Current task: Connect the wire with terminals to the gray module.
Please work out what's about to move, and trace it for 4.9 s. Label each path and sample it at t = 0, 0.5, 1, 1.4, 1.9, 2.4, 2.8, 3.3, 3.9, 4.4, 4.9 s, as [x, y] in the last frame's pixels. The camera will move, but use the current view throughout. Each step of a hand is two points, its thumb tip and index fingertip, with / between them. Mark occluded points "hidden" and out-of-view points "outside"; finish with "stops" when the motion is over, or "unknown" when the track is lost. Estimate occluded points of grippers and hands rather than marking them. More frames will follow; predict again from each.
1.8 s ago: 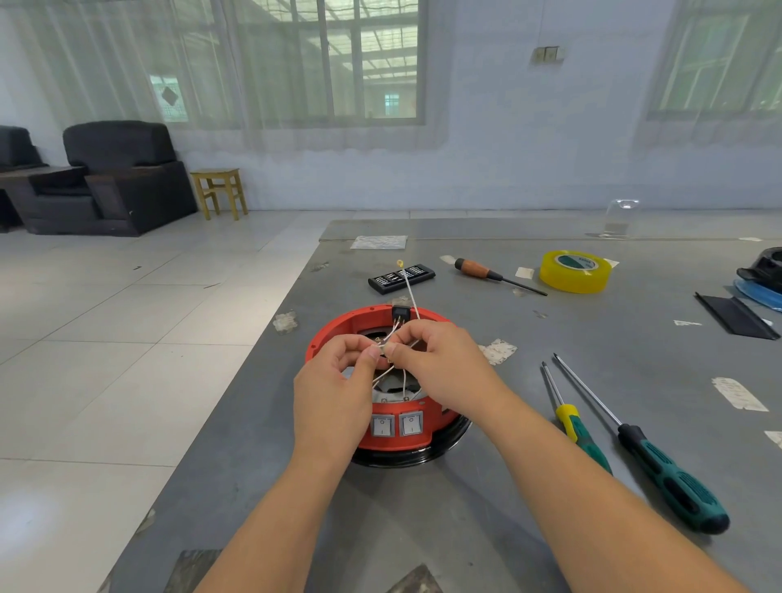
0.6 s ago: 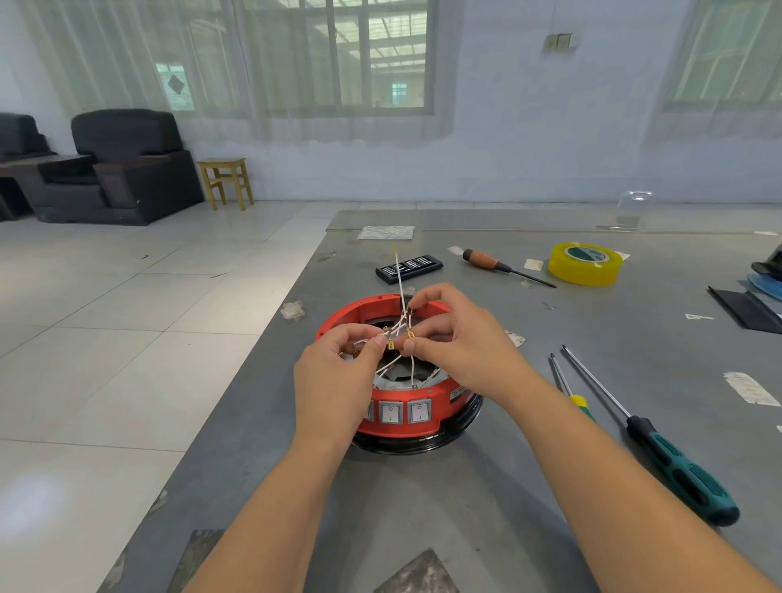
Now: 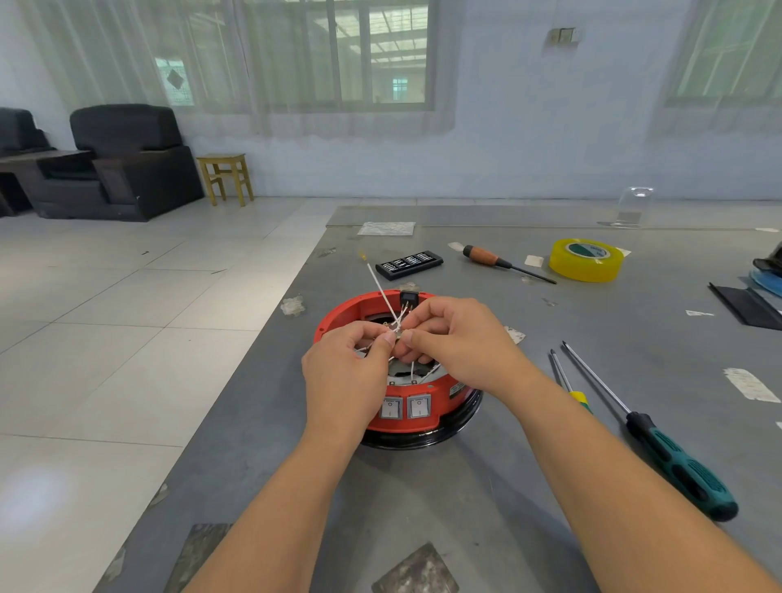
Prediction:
round red appliance housing with gray switches: [398, 366] [398, 366] [398, 366] [398, 366] [401, 362] [405, 305] stops
white wire with brass terminals: [397, 329] [402, 316] [397, 323] [391, 330] [403, 331] [407, 325] [407, 329] [402, 353] [399, 356] [398, 360] [398, 363]
left hand: [388, 327]/[397, 336] [360, 324]/[373, 326] [373, 331]/[383, 335] [372, 331]/[376, 327] [345, 351]/[343, 357] [362, 345]/[319, 306] [378, 381]/[319, 318] [389, 392]/[319, 317] [385, 390]/[316, 320] [386, 388]/[317, 319] [386, 382]/[318, 322]
right hand: [403, 336]/[403, 333] [424, 319]/[422, 314] [391, 320]/[388, 320] [390, 324]/[386, 329] [396, 331]/[394, 338] [406, 327]/[404, 328] [397, 329]/[394, 332] [390, 351]/[388, 350] [384, 353]/[383, 358] [383, 360]/[384, 365] [381, 369]/[381, 373]

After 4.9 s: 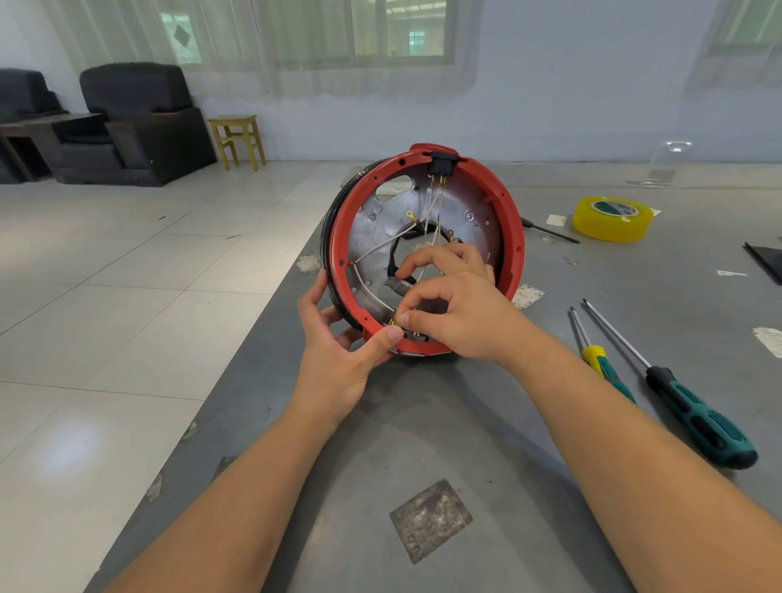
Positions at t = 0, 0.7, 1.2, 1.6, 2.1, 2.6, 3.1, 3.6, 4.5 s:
round red appliance housing with gray switches: [424, 252] [420, 251] [415, 251] [407, 251] stops
white wire with brass terminals: [415, 312] [415, 310] [415, 311] [408, 310] [401, 313] stops
left hand: [404, 330]/[335, 272] [377, 313]/[332, 266] [372, 312]/[325, 272] [363, 303]/[329, 288] [368, 318]/[355, 288] [368, 316]/[348, 282] [377, 321]/[354, 281] stops
right hand: [398, 318]/[399, 322] [398, 312]/[398, 318] [425, 292]/[409, 285] [409, 308]/[412, 305] [396, 306]/[402, 311] [392, 312]/[394, 314] [399, 302]/[400, 314] stops

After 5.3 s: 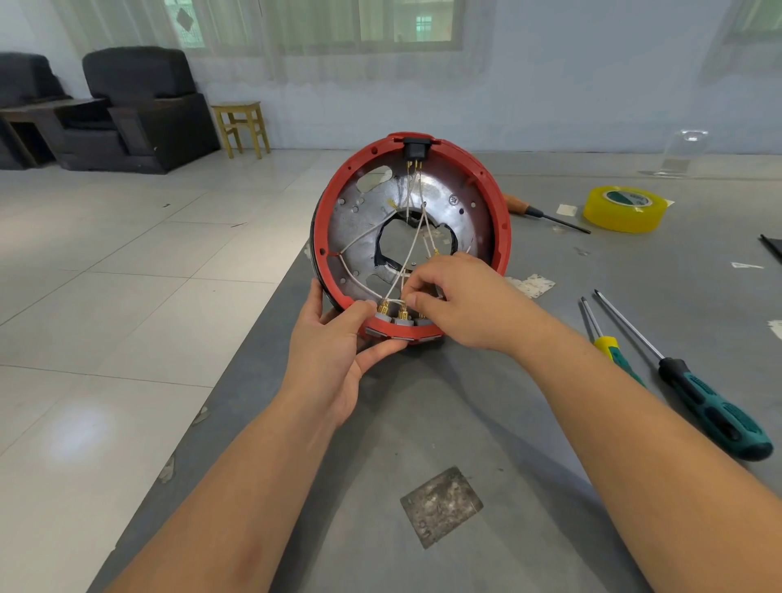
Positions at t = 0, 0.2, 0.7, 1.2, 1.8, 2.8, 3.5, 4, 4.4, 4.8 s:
white wire with brass terminals: [404, 301] [407, 302] [411, 299] [411, 298] [391, 294] stops
left hand: [379, 309]/[353, 267] [369, 306]/[341, 271] [361, 291]/[335, 286] [393, 302]/[371, 281] [382, 302]/[342, 271] [384, 299]/[330, 268] stops
right hand: [408, 295]/[405, 300] [411, 313]/[407, 286] [421, 327]/[425, 306] [414, 330]/[423, 318] [400, 299]/[396, 286] [394, 286]/[397, 293] [398, 280]/[401, 289] [397, 287]/[399, 293] [394, 290]/[397, 293] [394, 293]/[396, 295]

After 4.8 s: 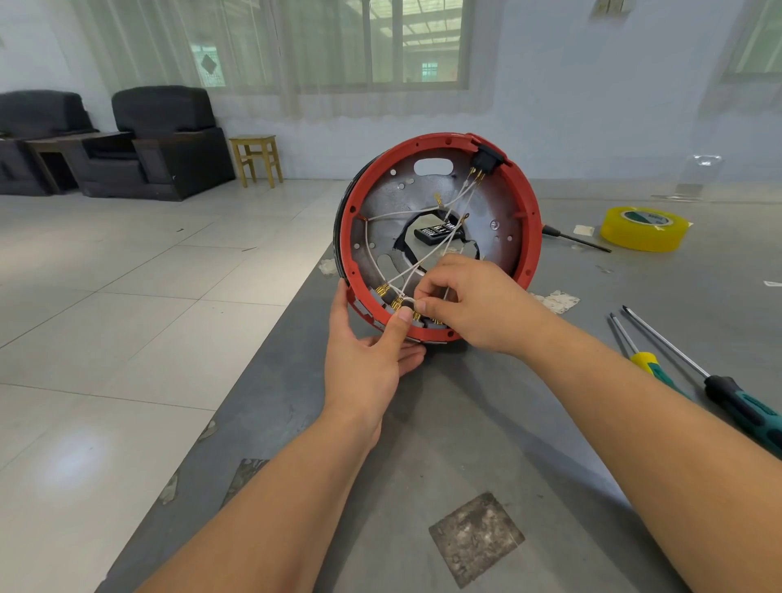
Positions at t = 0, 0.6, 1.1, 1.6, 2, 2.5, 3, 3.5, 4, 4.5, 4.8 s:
round red appliance housing with gray switches: [437, 238] [429, 238] [430, 238] [426, 237] [432, 238] [435, 238] [436, 238] [437, 239] [420, 239] [441, 244] [426, 243]
white wire with brass terminals: [415, 302] [409, 298] [410, 300] [416, 301] [420, 304] [421, 299] [422, 303] [420, 305] [419, 298] [434, 308] [433, 302]
left hand: [409, 308]/[352, 277] [403, 303]/[347, 283] [405, 309]/[376, 310] [400, 308]/[374, 311] [407, 311]/[374, 308] [408, 311]/[374, 306] [408, 312]/[374, 306] [407, 312]/[372, 306] [398, 310]/[366, 309] [412, 318]/[378, 312] [407, 317]/[376, 317]
right hand: [416, 302]/[418, 304] [408, 296]/[412, 303] [420, 296]/[402, 299] [437, 293]/[411, 294] [422, 305]/[425, 307] [428, 291]/[428, 301] [427, 298]/[429, 305] [421, 305]/[423, 309] [445, 298]/[433, 294] [458, 276]/[468, 291] [456, 288]/[480, 298]

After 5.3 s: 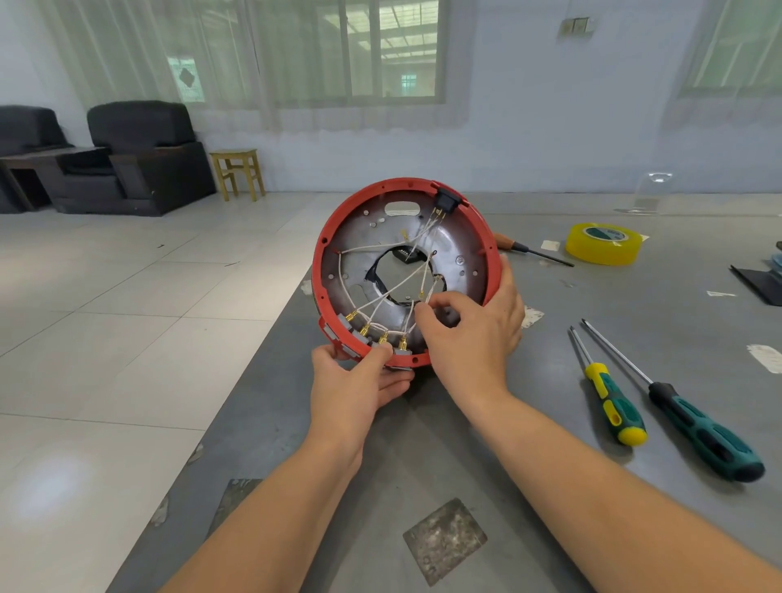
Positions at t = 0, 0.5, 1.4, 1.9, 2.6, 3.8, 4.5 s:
round red appliance housing with gray switches: [407, 273] [406, 274] [410, 273] [405, 278] [433, 376] [432, 385] [432, 385]
white wire with brass terminals: [409, 324] [409, 323] [408, 326] [407, 328] [456, 382] [447, 390] [445, 389]
left hand: [387, 341]/[360, 339] [388, 337]/[361, 340] [390, 337]/[363, 339] [384, 340]/[363, 347] [366, 325]/[362, 304] [402, 355]/[400, 358] [394, 340]/[398, 338]
right hand: [417, 305]/[421, 310] [413, 307]/[415, 313] [406, 309]/[416, 321] [453, 299]/[493, 262] [495, 331]/[485, 345] [445, 359]/[452, 371] [426, 356]/[453, 333]

